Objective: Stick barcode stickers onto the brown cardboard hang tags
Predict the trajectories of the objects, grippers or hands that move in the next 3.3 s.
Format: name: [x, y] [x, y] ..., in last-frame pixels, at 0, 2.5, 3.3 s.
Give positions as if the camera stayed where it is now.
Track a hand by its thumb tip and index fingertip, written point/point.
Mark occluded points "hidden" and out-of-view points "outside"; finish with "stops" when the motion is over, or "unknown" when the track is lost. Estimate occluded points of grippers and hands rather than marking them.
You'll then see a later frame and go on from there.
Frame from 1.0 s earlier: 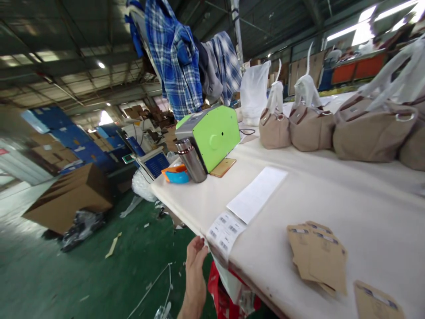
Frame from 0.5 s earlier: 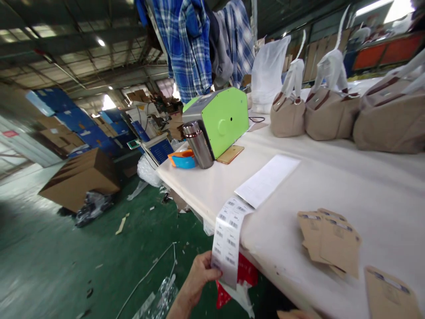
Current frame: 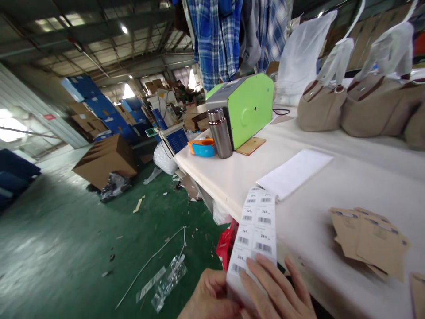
white barcode sticker strip: [256, 232] [259, 210] [259, 210]
left hand: [249, 313]/[255, 295] [403, 313]/[407, 297] outside
right hand: [250, 298]/[241, 275] outside outside

